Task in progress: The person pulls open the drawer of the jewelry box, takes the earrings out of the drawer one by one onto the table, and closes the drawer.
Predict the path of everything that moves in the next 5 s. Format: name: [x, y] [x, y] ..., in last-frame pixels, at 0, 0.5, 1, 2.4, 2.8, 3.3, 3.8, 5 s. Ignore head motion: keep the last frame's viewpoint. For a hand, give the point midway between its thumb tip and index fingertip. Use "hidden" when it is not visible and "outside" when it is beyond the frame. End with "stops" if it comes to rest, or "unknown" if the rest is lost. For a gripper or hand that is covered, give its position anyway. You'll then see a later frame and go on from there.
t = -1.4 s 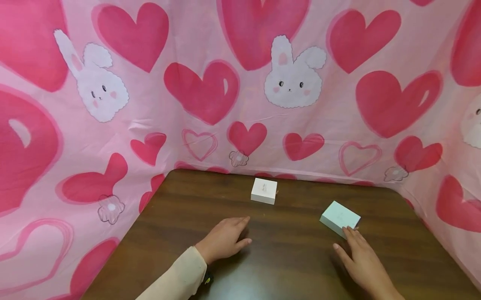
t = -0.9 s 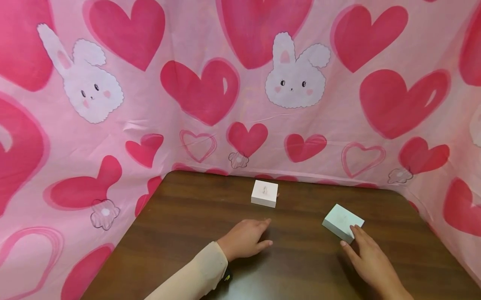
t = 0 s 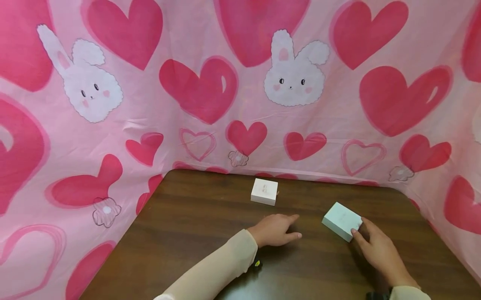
mint green jewelry box with sliding drawer: [342, 221] [342, 221] [342, 221] [344, 221] [343, 221] [341, 221] [340, 223] [332, 228]
left hand: [302, 228] [313, 227] [318, 223] [331, 219] [330, 220] [328, 221] [326, 223] [320, 235]
right hand: [360, 226] [366, 222] [366, 220] [369, 218] [364, 219] [361, 220] [358, 220] [348, 221]

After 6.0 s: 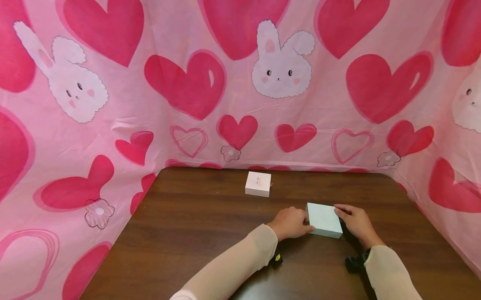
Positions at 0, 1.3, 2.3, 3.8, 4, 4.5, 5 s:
mint green jewelry box with sliding drawer: [324, 220] [325, 226] [326, 232] [328, 242] stops
left hand: [314, 232] [315, 242] [316, 249] [317, 260] stops
right hand: [337, 210] [335, 213] [337, 219] [339, 226] stops

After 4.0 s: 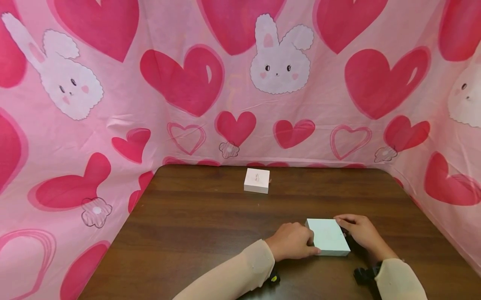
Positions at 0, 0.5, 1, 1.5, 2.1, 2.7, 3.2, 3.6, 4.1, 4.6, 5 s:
left hand: [317, 256] [316, 255] [315, 255] [311, 240] [313, 225] stops
right hand: [338, 221] [338, 221] [339, 220] [344, 222] [347, 230] [346, 233] [345, 236] stops

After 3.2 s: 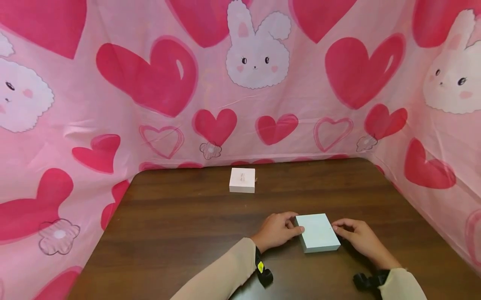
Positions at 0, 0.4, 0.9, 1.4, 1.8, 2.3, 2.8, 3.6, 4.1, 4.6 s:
right hand: [334, 229] [335, 231] [335, 231] [336, 232] [337, 231] [340, 231] [344, 231] [347, 231] [349, 231] [351, 231]

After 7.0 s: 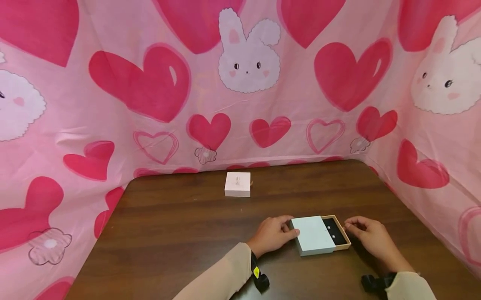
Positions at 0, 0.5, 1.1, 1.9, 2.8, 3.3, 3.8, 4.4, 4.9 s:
right hand: [347, 227] [349, 226] [345, 225] [336, 226] [332, 229] [330, 230] stops

